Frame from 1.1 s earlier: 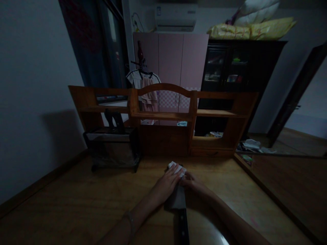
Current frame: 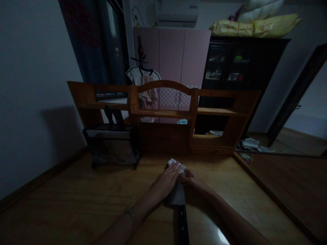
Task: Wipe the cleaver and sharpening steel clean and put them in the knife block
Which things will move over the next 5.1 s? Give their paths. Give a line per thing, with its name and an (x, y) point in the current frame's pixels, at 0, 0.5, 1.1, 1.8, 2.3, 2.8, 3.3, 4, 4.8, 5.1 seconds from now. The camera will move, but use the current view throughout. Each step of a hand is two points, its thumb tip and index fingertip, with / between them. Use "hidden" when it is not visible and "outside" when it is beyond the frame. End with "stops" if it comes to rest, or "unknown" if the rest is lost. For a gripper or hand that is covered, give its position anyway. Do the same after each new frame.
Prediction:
white paper wipe: (176, 167) (164, 165) (172, 165) (174, 163) (170, 165) (167, 160) (167, 164) (176, 165) (176, 165) (170, 164)
left hand: (178, 174)/(184, 167) (169, 170)/(173, 164) (175, 173)/(179, 165) (176, 169)/(180, 162) (174, 172)/(177, 165) (171, 167)/(174, 160) (171, 172)/(175, 165) (177, 173)/(181, 164) (177, 174)/(181, 166) (172, 172)/(176, 166)

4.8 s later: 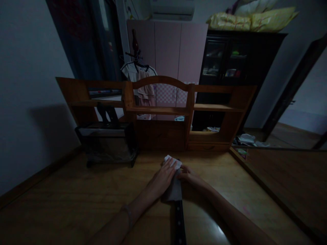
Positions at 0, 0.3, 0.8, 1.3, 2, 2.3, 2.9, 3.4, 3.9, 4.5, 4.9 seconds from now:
white paper wipe: (173, 162) (167, 161) (166, 160) (170, 162) (164, 162) (166, 161) (174, 163) (173, 164) (172, 163) stops
left hand: (174, 170)/(178, 162) (170, 169)/(173, 162) (170, 166)/(173, 160) (173, 170)/(176, 162) (167, 169)/(171, 164) (169, 167)/(172, 161) (176, 172)/(182, 164) (175, 170)/(179, 164) (175, 169)/(177, 163) stops

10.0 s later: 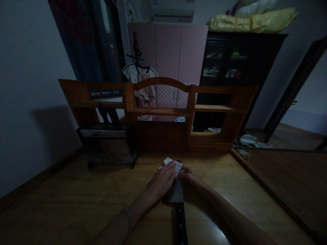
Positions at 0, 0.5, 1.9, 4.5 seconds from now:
white paper wipe: (172, 166) (171, 166) (178, 169) (172, 174)
left hand: (176, 173)/(179, 165) (176, 172)/(178, 165) (179, 174)/(183, 168) (173, 177)/(174, 174)

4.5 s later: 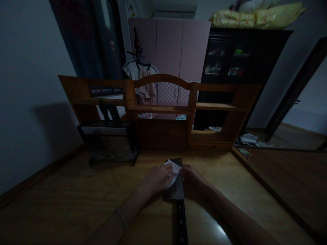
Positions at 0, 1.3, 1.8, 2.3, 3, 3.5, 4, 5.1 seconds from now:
white paper wipe: (173, 172) (179, 186) (179, 191) (179, 196) (178, 200) (177, 200) (161, 202) (180, 193)
left hand: (173, 175)/(175, 172) (181, 182)/(186, 182) (182, 186)/(187, 187) (182, 191)/(187, 189) (184, 195)/(186, 191) (185, 196)/(185, 191) (182, 178)/(173, 195) (185, 187)/(186, 184)

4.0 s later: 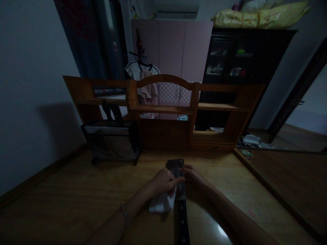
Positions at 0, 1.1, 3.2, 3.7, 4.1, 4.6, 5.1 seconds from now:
white paper wipe: (163, 201) (182, 194) (176, 198) (173, 200) (182, 198) (176, 199) (167, 206)
left hand: (183, 178)/(174, 195) (187, 187)/(188, 184) (183, 192)/(181, 189) (180, 194)/(179, 190) (188, 190)/(186, 188) (184, 193)/(181, 190) (178, 200)/(171, 196)

